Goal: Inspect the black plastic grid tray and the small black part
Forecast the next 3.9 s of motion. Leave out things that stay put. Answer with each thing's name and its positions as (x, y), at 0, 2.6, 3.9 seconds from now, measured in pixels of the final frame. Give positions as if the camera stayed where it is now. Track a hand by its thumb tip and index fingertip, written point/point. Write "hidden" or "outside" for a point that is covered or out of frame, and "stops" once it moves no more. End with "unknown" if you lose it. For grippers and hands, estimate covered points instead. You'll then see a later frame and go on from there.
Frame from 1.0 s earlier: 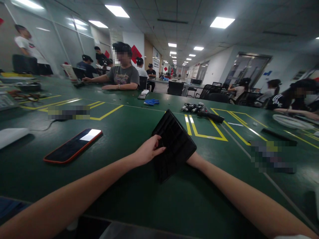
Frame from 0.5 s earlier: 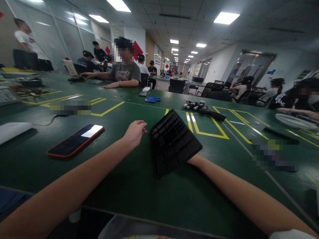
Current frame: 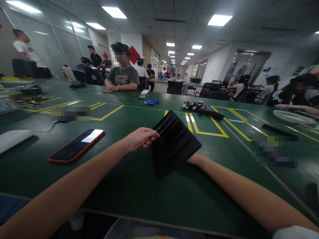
black plastic grid tray: (175, 143) (174, 144) (141, 134)
left hand: (159, 133)/(158, 137) (163, 145)/(159, 139) (175, 167)/(181, 167)

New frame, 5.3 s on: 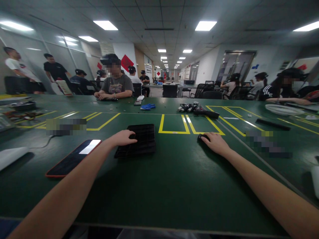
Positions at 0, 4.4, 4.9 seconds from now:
black plastic grid tray: (137, 140) (181, 155) (181, 154)
left hand: (136, 141)/(135, 137) (168, 153)/(169, 150) (167, 150)/(165, 146)

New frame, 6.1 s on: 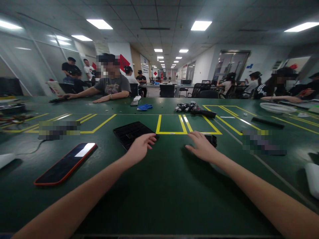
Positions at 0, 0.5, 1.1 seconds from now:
small black plastic part: (209, 140) (209, 140) (202, 138)
left hand: (146, 142)/(154, 135) (171, 173)/(178, 169) (157, 154)/(156, 156)
right hand: (187, 145)/(187, 135) (188, 144)/(185, 135) (199, 137)/(201, 134)

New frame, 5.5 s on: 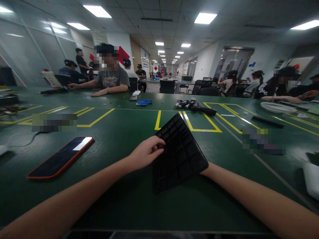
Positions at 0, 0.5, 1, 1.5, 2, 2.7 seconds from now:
black plastic grid tray: (179, 153) (176, 148) (173, 145) (137, 132) (132, 132) (132, 132)
left hand: (163, 150)/(165, 148) (159, 143)/(157, 142) (159, 147)/(157, 141) (132, 128)/(128, 128) (162, 153)/(169, 150) (163, 157)/(170, 152)

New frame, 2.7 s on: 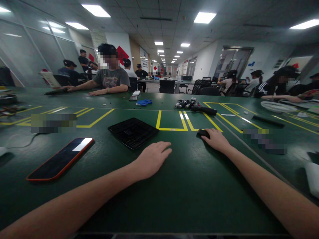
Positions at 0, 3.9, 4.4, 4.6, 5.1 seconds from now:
black plastic grid tray: (134, 133) (180, 156) (180, 156) (180, 156) (140, 131)
small black plastic part: (205, 134) hidden hidden hidden (198, 131)
left hand: (165, 158)/(172, 153) (164, 152)/(164, 151) (160, 146)/(158, 146) (167, 161)/(165, 148) (134, 133)/(132, 128)

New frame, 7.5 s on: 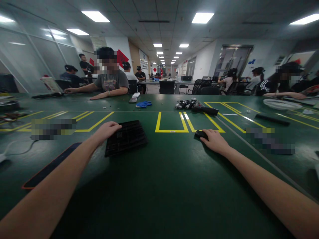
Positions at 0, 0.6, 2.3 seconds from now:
black plastic grid tray: (126, 137) (130, 137) (176, 155)
left hand: (121, 127)/(119, 128) (126, 138)/(122, 135) (165, 144)/(161, 148)

